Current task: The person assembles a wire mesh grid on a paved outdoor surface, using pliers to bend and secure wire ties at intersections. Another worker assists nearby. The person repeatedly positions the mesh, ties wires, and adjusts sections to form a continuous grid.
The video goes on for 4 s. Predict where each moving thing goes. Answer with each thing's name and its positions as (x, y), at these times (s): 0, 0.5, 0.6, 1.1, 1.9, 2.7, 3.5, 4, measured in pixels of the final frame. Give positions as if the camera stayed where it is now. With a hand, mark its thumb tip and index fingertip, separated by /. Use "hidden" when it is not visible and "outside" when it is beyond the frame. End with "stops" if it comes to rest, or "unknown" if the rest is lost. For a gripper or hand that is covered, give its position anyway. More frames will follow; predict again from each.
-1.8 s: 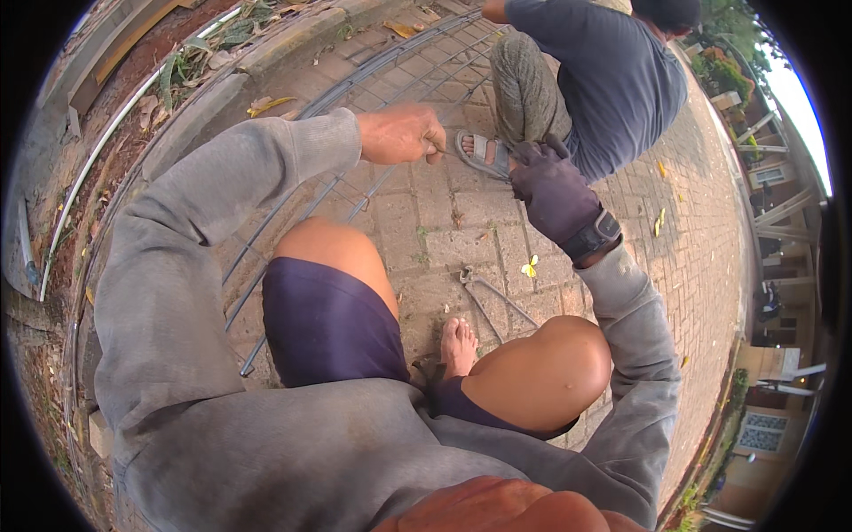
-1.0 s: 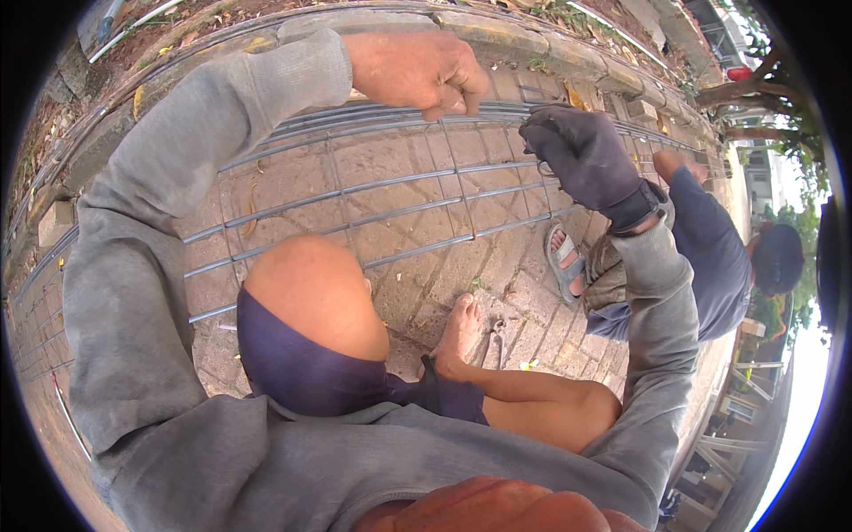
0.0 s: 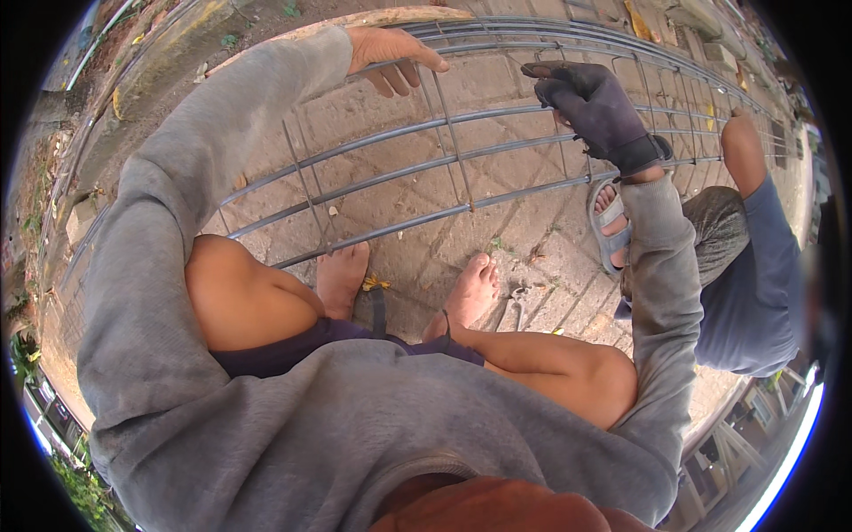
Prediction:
steel rebar cage: (426, 130) (426, 134) (424, 133) (423, 132) (436, 133) (416, 144) (414, 145) (421, 142)
thin tie wire: (513, 64) hidden hidden hidden (497, 73) (453, 73) (407, 35) (447, 43)
left hand: (444, 70)/(423, 61) (437, 76)/(418, 69) (438, 75)/(419, 68) (436, 74)/(421, 71) (436, 76)/(421, 64) (372, 59)/(363, 87) (410, 34)/(413, 39) (439, 47)/(445, 41)
right hand: (541, 84)/(529, 75) (450, 176)/(459, 176) (452, 175)/(463, 175) (451, 171)/(462, 175) (527, 118)/(521, 119) (496, 88)/(489, 86) (424, 63)/(440, 77) (418, 65)/(432, 75)

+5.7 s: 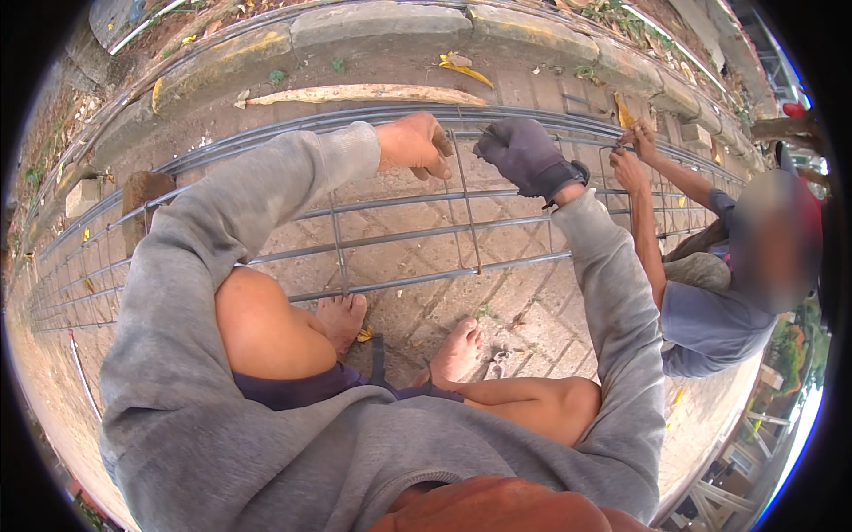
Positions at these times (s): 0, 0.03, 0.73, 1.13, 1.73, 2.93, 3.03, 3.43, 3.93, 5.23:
steel rebar cage: (433, 206) (433, 206) (433, 206) (433, 206) (433, 206) (433, 206) (428, 202) (425, 201) (392, 204) (414, 217)
long steel pincer pliers: (498, 363) (498, 363) (498, 363) (498, 363) (498, 363) (498, 363) (524, 351) (550, 346) (591, 140) (486, 134)
thin tie wire: (461, 138) (460, 133) (447, 109) (444, 91) (477, 123) (486, 141) (486, 141) (486, 141) (486, 141) (468, 138)
left hand: (457, 158)/(446, 162) (455, 156)/(443, 159) (453, 135)/(449, 97) (448, 130)/(432, 95) (457, 133)/(449, 98) (485, 234)/(475, 236) (481, 237)/(474, 244) (485, 241)/(480, 246) (501, 244)/(498, 252) (511, 260)/(494, 256)
right hand: (480, 146)/(485, 146) (480, 143)/(484, 144) (453, 120)/(462, 120) (450, 99)/(462, 91) (503, 152)/(508, 160) (505, 390)/(518, 379) (506, 394)/(518, 383) (550, 390)/(557, 378) (602, 210)/(581, 184) (570, 187)/(574, 159)

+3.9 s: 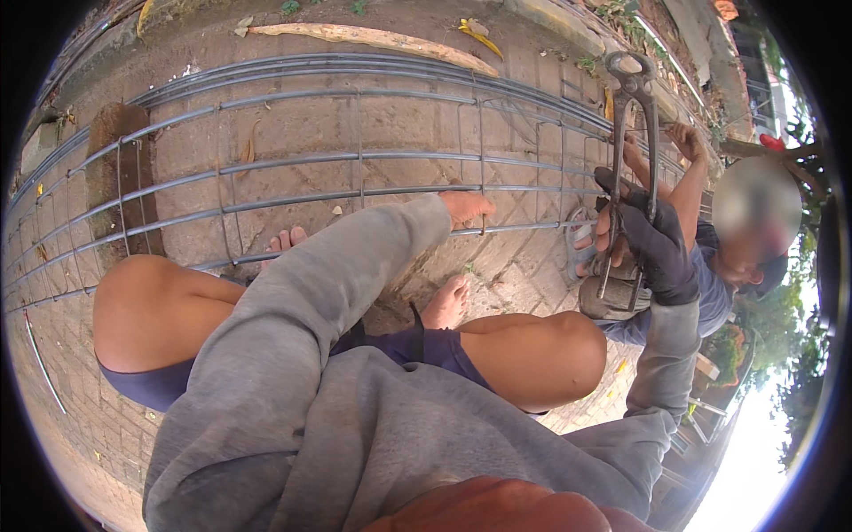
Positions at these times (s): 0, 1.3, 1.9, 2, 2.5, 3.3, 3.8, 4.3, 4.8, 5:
steel rebar cage: (413, 162) (420, 178) stops
long steel pincer pliers: (631, 153) (541, 123) (554, 121) (551, 121) (552, 115) (554, 119) (549, 118) (547, 132) (551, 126) (549, 121)
thin tie wire: (510, 122) (496, 112) (509, 108) (509, 110) (502, 87) (505, 124) (501, 129) (491, 119) (503, 117) (502, 115)
left hand: (495, 211)/(489, 218) (497, 226)/(478, 220) (490, 227)/(473, 222) (488, 228)/(471, 223) (488, 226)/(467, 212) (492, 225)/(472, 215) (489, 228)/(470, 223) (491, 223)/(484, 224) (486, 223)/(482, 222) (480, 227)/(480, 225)
right hand: (625, 206)/(603, 179) (590, 178)/(587, 152) (611, 142)/(618, 134) (609, 139)/(614, 130) (612, 142)/(603, 100) (607, 152)/(622, 157) (602, 148)/(616, 152) (620, 201)/(619, 183) (611, 154)/(618, 145) (607, 152)/(613, 143)

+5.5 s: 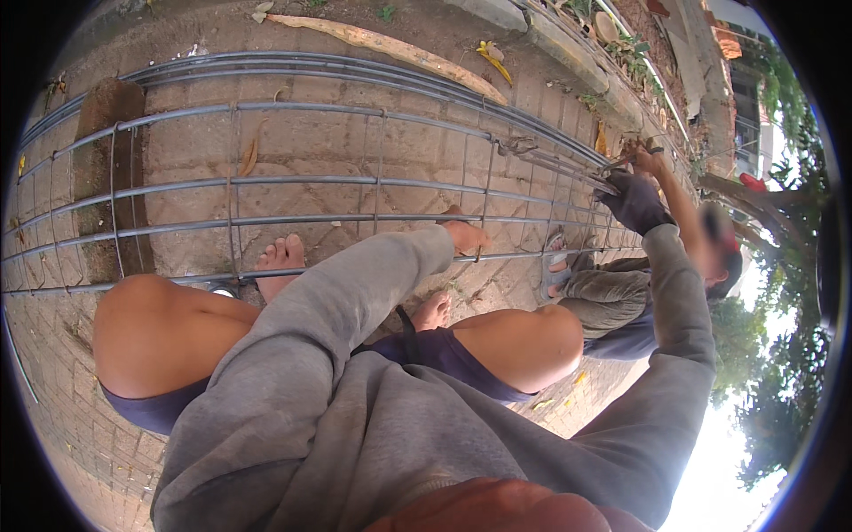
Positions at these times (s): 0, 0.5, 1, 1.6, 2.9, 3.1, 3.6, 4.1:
steel rebar cage: (419, 189) (429, 186) (431, 184) (431, 179) (485, 215) stops
long steel pincer pliers: (559, 164) (555, 181) (565, 174) (562, 194) (577, 236) (526, 296) (504, 340) hidden
thin tie wire: (516, 144) (519, 136) (501, 147) (499, 169) (570, 180) (511, 268) (518, 278) (520, 235)
left hand: (482, 240)/(461, 229) (490, 241)/(471, 236) (487, 239)/(476, 232) (491, 237)/(481, 238) (561, 214)/(567, 170) (507, 275)/(514, 253) (557, 273)/(554, 269) (519, 221)/(518, 210)
right hand: (599, 198)/(607, 188) (601, 250)/(604, 230) (626, 210)/(642, 178) (602, 252)/(608, 225) (567, 288)/(556, 264) (521, 343)/(527, 319) (523, 285)/(522, 265) (553, 251)/(544, 241)

